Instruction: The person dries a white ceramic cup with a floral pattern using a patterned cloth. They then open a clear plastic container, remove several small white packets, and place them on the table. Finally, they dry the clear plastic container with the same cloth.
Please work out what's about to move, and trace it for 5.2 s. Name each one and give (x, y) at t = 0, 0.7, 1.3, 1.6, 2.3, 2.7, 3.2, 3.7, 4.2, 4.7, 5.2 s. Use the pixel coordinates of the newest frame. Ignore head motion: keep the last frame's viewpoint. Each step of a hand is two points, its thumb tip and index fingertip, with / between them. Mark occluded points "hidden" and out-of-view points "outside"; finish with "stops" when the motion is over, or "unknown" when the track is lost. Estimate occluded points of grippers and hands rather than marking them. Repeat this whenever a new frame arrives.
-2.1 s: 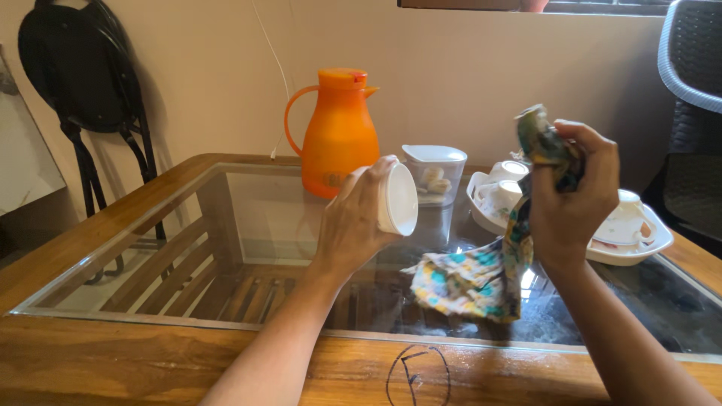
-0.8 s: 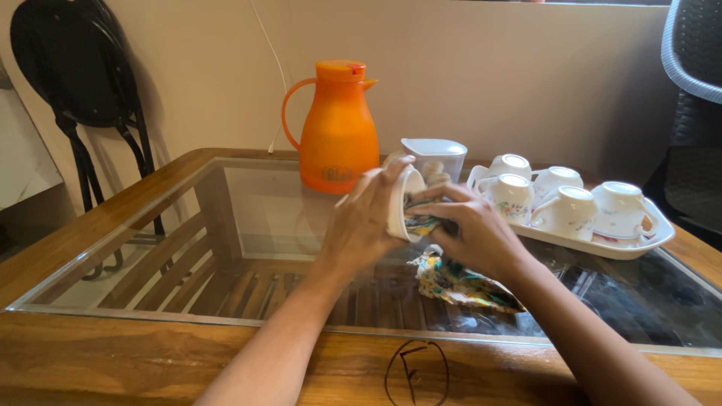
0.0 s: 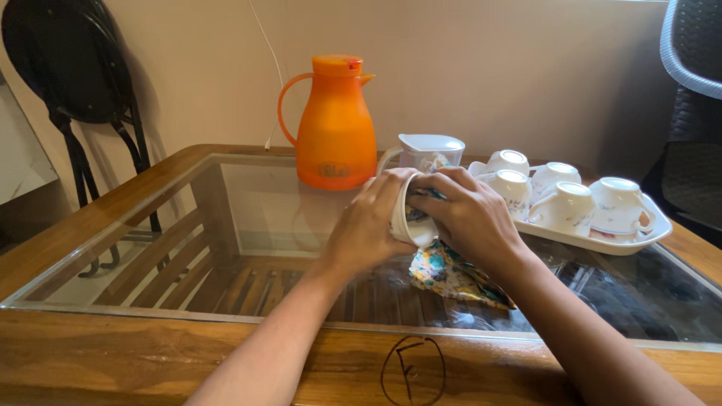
white floral ceramic cup: (406, 209) (397, 204) (401, 217) (402, 216) (406, 219) (402, 214) (410, 219) (398, 196) (403, 205) (391, 197) (392, 197)
left hand: (419, 246)/(415, 174) (406, 240)/(395, 161) (409, 248)/(404, 152) (411, 251)/(393, 142) (414, 251)/(397, 145) (410, 246)/(397, 143) (417, 245)/(417, 152) (410, 234)/(387, 147) (414, 243)/(408, 170) (397, 230)/(403, 165) (407, 234)/(391, 160)
right hand: (434, 214)/(413, 200) (430, 196)/(425, 164) (438, 206)/(433, 179) (430, 216)/(414, 186) (433, 219)/(418, 190) (428, 228)/(416, 206) (432, 202)/(450, 179) (439, 245)/(430, 227) (436, 213)/(427, 189) (423, 239)/(410, 215) (428, 220)/(421, 195)

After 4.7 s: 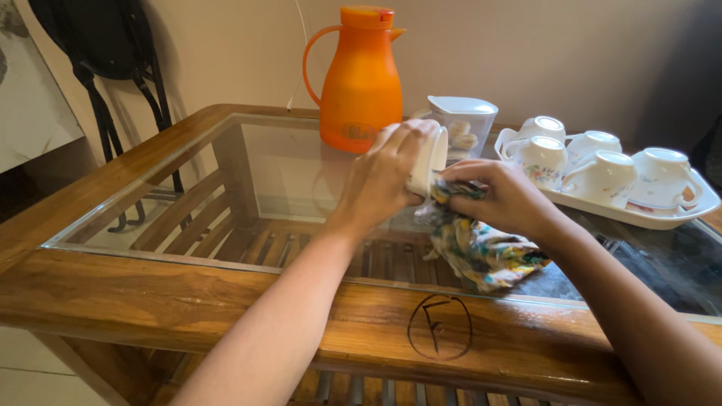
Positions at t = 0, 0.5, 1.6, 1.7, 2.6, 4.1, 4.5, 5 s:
white floral ceramic cup: (420, 159) (421, 158) (419, 156) (418, 157) (416, 159) (417, 158) (436, 182) (416, 164)
left hand: (423, 194)/(435, 124) (435, 198)/(423, 119) (430, 198)/(423, 123) (426, 199)/(422, 123) (421, 200)/(424, 128) (426, 200)/(415, 121) (447, 221)/(442, 138) (423, 204)/(427, 129)
right hand: (450, 204)/(437, 179) (457, 185)/(451, 158) (444, 197)/(434, 181) (443, 195)/(434, 181) (446, 203)/(437, 182) (457, 197)/(441, 180) (475, 183)/(452, 165) (444, 207)/(432, 178)

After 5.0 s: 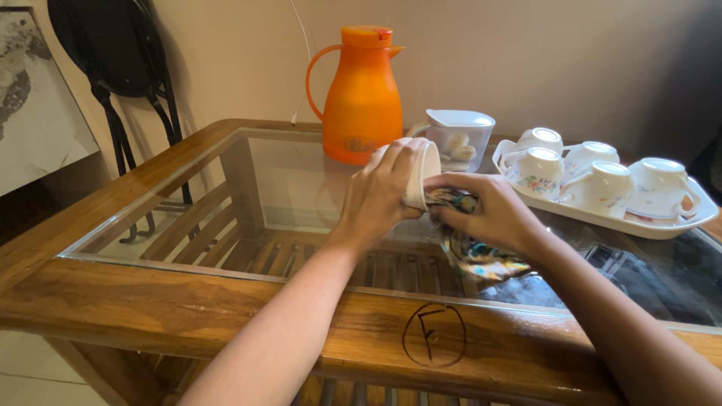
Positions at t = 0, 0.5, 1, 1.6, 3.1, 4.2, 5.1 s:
white floral ceramic cup: (414, 174) (413, 157) (388, 164) (383, 175) (407, 169) (492, 154) (704, 246)
patterned cloth: (476, 245) (470, 234) (476, 215) (488, 210) (452, 249) (458, 240) (458, 240)
left hand: (422, 212)/(424, 141) (442, 190)/(400, 118) (374, 141)/(371, 147) (402, 153)/(397, 155) (361, 136)/(415, 148) (411, 160)/(432, 153) (589, 225)/(593, 224)
right hand: (442, 216)/(430, 187) (460, 182)/(440, 152) (420, 220)/(395, 185) (413, 193)/(396, 150) (444, 187)/(452, 159) (467, 187)/(511, 109) (703, 235)/(700, 224)

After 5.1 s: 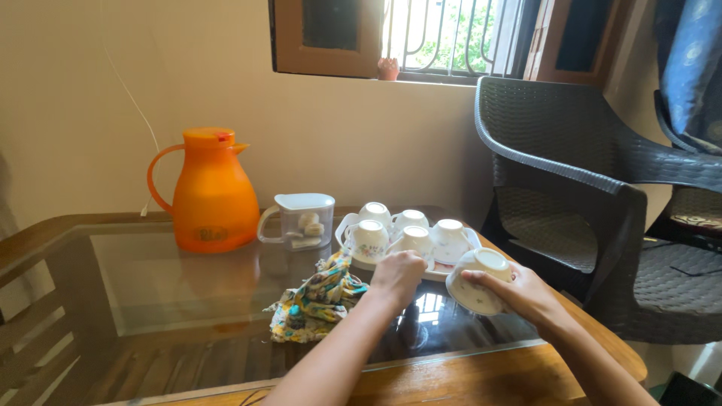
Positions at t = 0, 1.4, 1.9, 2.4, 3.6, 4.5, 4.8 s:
patterned cloth: (316, 302) (316, 302) (316, 302) (334, 312) (366, 304) (395, 224) (385, 307)
clear plastic container with white lid: (303, 221) (303, 221) (303, 221) (303, 221) (316, 228) (291, 247) (298, 262)
white tea packets with yellow tags: (309, 226) (309, 226) (309, 226) hidden (318, 233) (297, 250) (302, 268)
left hand: (414, 276)/(417, 274) (429, 264)/(433, 260) (432, 257)/(442, 243) (312, 211)/(318, 186) (318, 239)/(281, 201) (282, 263)/(258, 220) (284, 279)/(274, 228)
right hand: (471, 276)/(479, 265) (457, 284)/(470, 282) (455, 282)/(474, 285) (333, 280)/(347, 264) (354, 280)/(340, 266) (418, 224)/(407, 219) (364, 257)/(369, 256)

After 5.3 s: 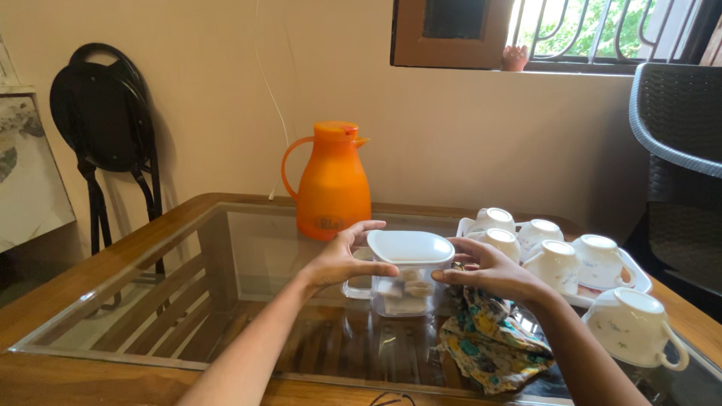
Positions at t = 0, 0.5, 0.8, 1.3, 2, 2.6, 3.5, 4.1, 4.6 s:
clear plastic container with white lid: (407, 274) (404, 279) (402, 279) (399, 280) (400, 287) stops
white tea packets with yellow tags: (415, 283) (409, 284) (409, 284) (409, 284) (427, 238) (424, 233) (422, 216) (411, 210) (404, 200)
left hand: (391, 275)/(384, 224) (399, 267)/(384, 217) (380, 241)/(375, 198) (376, 236)/(365, 188) (406, 240)/(409, 212) (416, 233)/(409, 223) (391, 222)/(398, 216) (407, 217)/(400, 216) (398, 210)/(391, 208)
right hand: (441, 275)/(440, 245) (436, 248)/(438, 213) (441, 229)/(431, 211) (411, 259)/(413, 271) (450, 231)/(442, 220) (451, 226)/(442, 220) (470, 212)/(460, 211) (459, 216)/(448, 211) (412, 255)/(419, 278)

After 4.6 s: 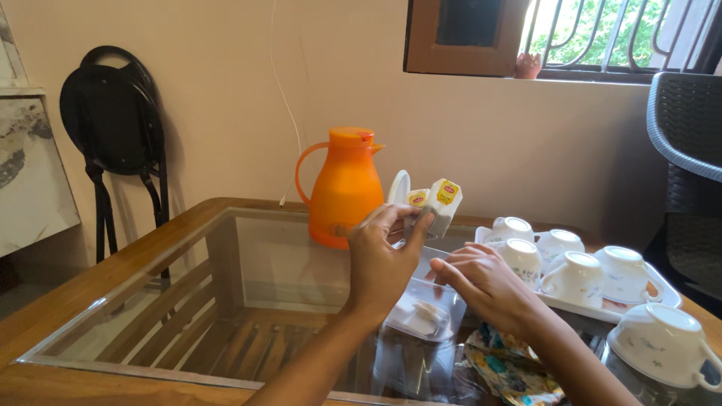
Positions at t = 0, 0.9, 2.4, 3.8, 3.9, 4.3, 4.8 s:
white tea packets with yellow tags: (437, 205) (437, 209) (457, 227) (443, 222) (433, 210) (423, 200) (419, 204)
left hand: (429, 216)/(420, 213) (430, 220)/(421, 216) (438, 233)/(435, 222) (449, 250)/(431, 207) (437, 238)/(416, 195) (424, 223)/(396, 180) (423, 226)/(391, 180)
right hand: (439, 264)/(444, 287) (439, 264)/(430, 293) (493, 231)/(489, 215) (488, 225)/(476, 219) (503, 214)/(482, 218) (410, 277)/(427, 295) (407, 274)/(401, 282)

